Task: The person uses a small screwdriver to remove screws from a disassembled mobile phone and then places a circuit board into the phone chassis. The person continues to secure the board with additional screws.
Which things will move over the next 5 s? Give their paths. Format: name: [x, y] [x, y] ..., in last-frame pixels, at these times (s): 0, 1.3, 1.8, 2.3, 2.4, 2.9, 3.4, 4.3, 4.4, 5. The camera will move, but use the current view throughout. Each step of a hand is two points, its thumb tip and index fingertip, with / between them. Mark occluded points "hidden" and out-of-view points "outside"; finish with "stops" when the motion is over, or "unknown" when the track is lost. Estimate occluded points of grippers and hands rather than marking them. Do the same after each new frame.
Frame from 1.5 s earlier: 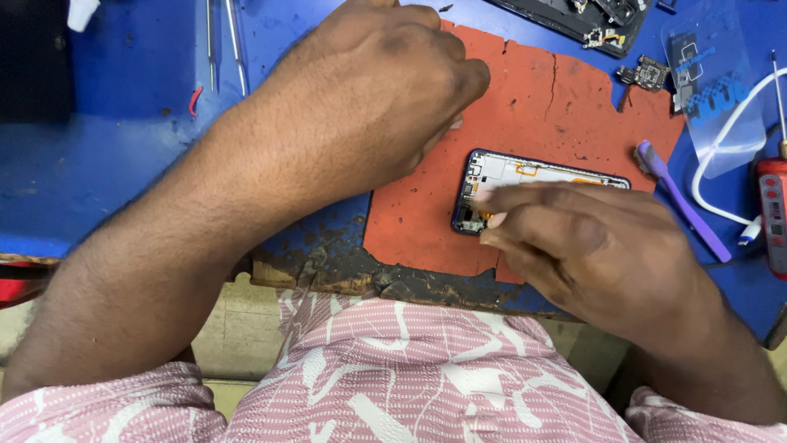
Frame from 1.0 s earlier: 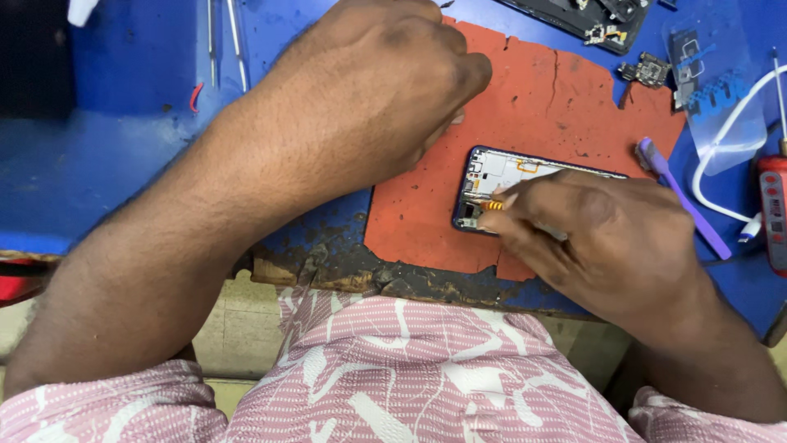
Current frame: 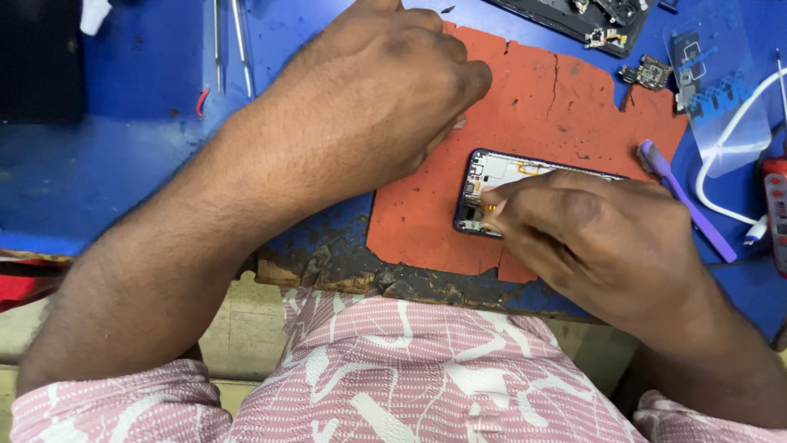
gold precision screwdriver: [491, 209] hidden [532, 208] [674, 13] [666, 5] [680, 46] [667, 88] [677, 122] [678, 122] [665, 125]
left hand: [438, 116]/[433, 109] [435, 112]/[434, 106] [434, 109]/[433, 108] [445, 109]/[435, 106] [450, 103]/[441, 105] [475, 84]/[487, 54] [506, 112]/[500, 85] [513, 111]/[488, 90] [514, 112]/[495, 89] [517, 114]/[500, 94]
right hand: [500, 224]/[517, 214] [493, 235]/[515, 216] [518, 209]/[556, 178] [654, 47]/[716, 3] [645, 41]/outside [657, 62]/[719, 31] [645, 100]/[710, 79] [646, 111]/[671, 111] [645, 121]/[699, 114] [636, 123]/[752, 127]

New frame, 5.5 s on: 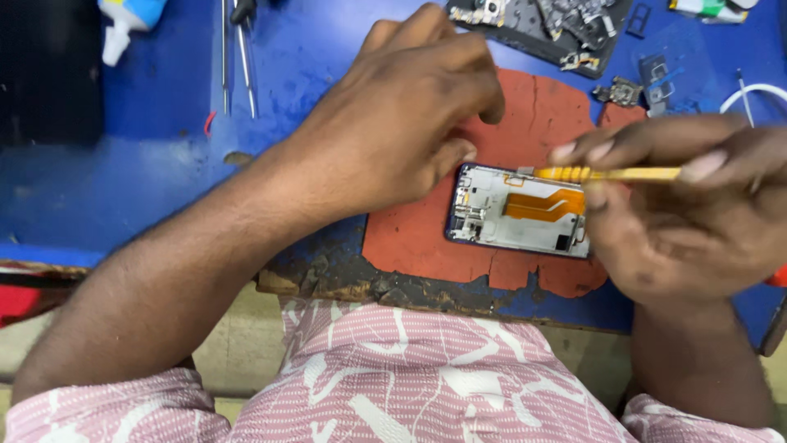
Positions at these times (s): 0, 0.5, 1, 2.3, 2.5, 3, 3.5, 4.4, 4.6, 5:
gold precision screwdriver: [621, 174] [504, 256] hidden [495, 273] [467, 247] [465, 245] [471, 249] [461, 246] [460, 241] [671, 147]
left hand: [464, 155]/[481, 129] [460, 172]/[477, 162] [462, 170]/[476, 162] [459, 173]/[472, 165] [457, 174]/[471, 166] [456, 184]/[463, 173] [459, 181]/[469, 171] [456, 182]/[463, 171] [452, 184]/[461, 173] [462, 177]/[474, 161]
right hand: [594, 177]/[668, 159] [489, 277]/[522, 265] [479, 268]/[501, 255] [484, 304]/[474, 285] [479, 275]/[482, 259] [460, 281]/[469, 256] [462, 271]/[451, 251] [467, 279]/[440, 256] [472, 273]/[462, 255] [647, 171]/[657, 154]

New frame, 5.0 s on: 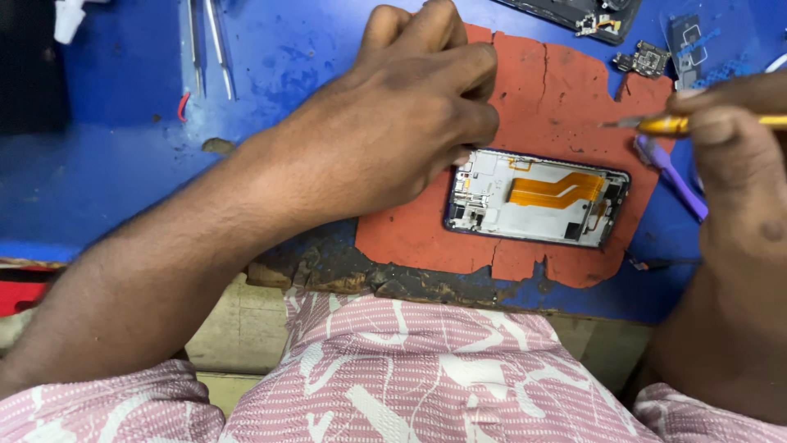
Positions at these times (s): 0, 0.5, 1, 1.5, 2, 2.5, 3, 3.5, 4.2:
gold precision screwdriver: [701, 123] [688, 122] [677, 120] [559, 175] [516, 202] [542, 170] [617, 150] [631, 136] [570, 206]
left hand: [464, 161]/[477, 143] [418, 72]/[459, 74] [419, 52]/[460, 46] [426, 73]/[451, 66] [433, 81]/[450, 73] [431, 80]/[446, 72] [427, 65]/[440, 58] [488, 182]/[497, 160] [510, 146]/[505, 141]
right hand: [671, 152]/[683, 131] [679, 117]/[686, 106] [636, 103]/[645, 97] [558, 184]/[542, 152] [511, 201]/[509, 170] [536, 179]/[549, 151] [603, 144]/[598, 119] [633, 131]/[622, 103] [573, 206]/[544, 175]

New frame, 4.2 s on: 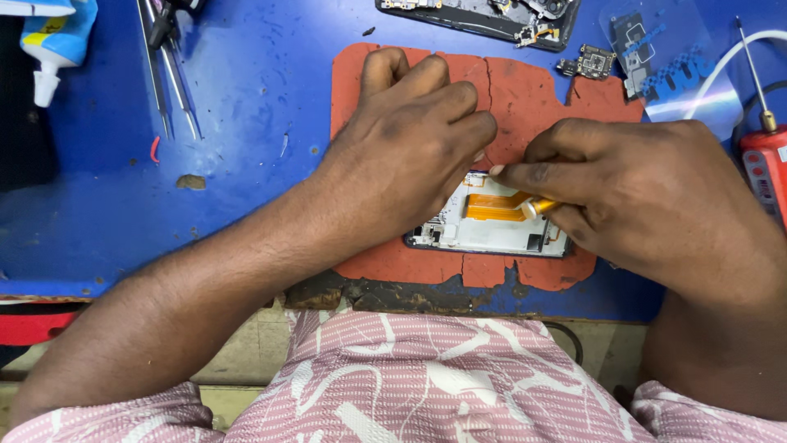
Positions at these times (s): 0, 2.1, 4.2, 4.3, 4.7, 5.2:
gold precision screwdriver: [541, 206] [540, 113] [534, 97] [568, 105] [558, 142] [627, 102]
phone motherboard with camera and metal shields: hidden outside hidden hidden [486, 94] [555, 109]
black phone frame with loose metal parts: [482, 15] outside outside [483, 4] stops
left hand: [472, 153]/[465, 148] [416, 34]/outside unknown
right hand: [544, 205]/[512, 178] [523, 111]/[520, 35] [525, 98]/[518, 30] [533, 92]/[537, 37] [483, 159]/[519, 78] [626, 134]/[583, 86]

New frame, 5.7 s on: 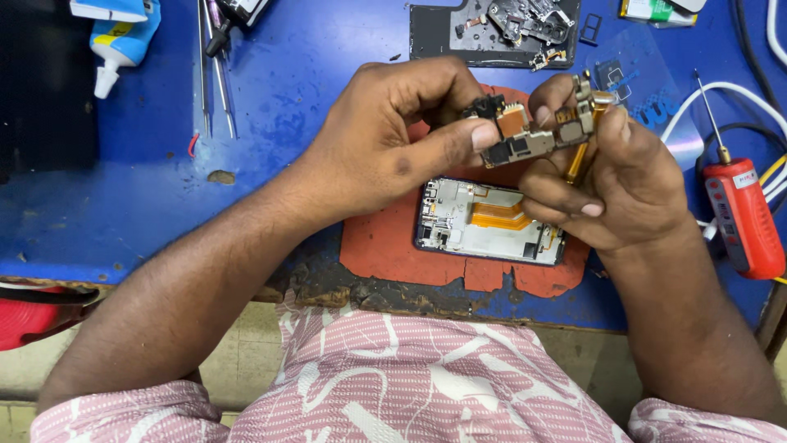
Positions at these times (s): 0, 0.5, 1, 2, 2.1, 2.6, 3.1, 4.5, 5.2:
gold precision screwdriver: [584, 145] [618, 132] [533, 203] [532, 196] [529, 201] [526, 200] [526, 202] [500, 227] [497, 227]
phone motherboard with camera and metal shields: [539, 128] [539, 153] [466, 185] [465, 173] [463, 176] [462, 177] [463, 179] [440, 210] [437, 212]
left hand: [487, 135]/[466, 129] [486, 144]/[473, 122] [303, 250]/[298, 231] [437, 287]/[439, 238] [433, 282]/[434, 232] [429, 285]/[429, 230] [423, 280]/[425, 229] [408, 259]/[423, 231] [414, 256]/[422, 232]
right hand: [624, 116]/[552, 126] [608, 181]/[557, 150] [485, 228]/[488, 174] [480, 213]/[484, 160] [478, 218]/[482, 164] [479, 218]/[483, 163] [480, 219]/[484, 168] [466, 243]/[468, 195] [468, 222]/[455, 191]

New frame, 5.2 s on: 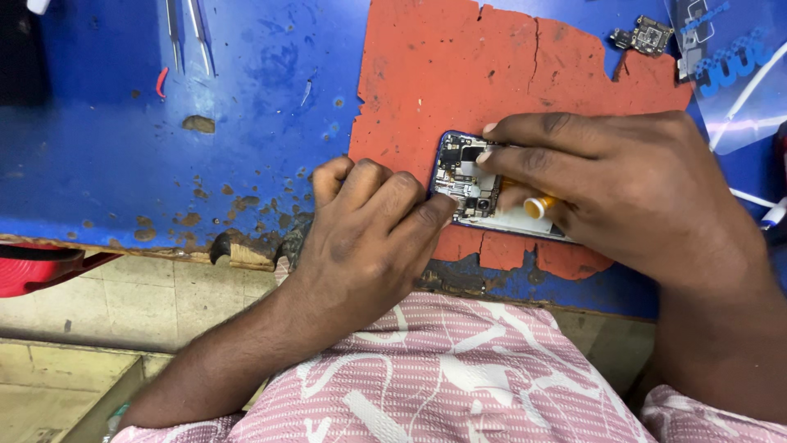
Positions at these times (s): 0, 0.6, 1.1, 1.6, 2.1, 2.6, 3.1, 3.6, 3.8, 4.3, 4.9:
gold precision screwdriver: [544, 206] [551, 196] [561, 183] [573, 176] [575, 177] [576, 173] [569, 185] [572, 182] [574, 181] [574, 209] [567, 212]
left hand: [436, 228]/[448, 202] [434, 230]/[449, 202] [435, 229]/[447, 205] [411, 225]/[437, 202] [417, 225]/[432, 209] [418, 226]/[432, 213] [425, 229]/[434, 211] [426, 222]/[443, 180] [412, 219]/[475, 147] [425, 212]/[493, 146] [429, 207]/[496, 144]
right hand: [507, 194]/[495, 156] [501, 186]/[499, 152] [496, 193]/[501, 150] [504, 187]/[511, 154] [526, 172]/[510, 149] [512, 168]/[507, 144] [505, 184]/[504, 152] [546, 176]/[513, 142] [560, 173]/[520, 136] [578, 205]/[525, 174] [569, 213]/[521, 173]

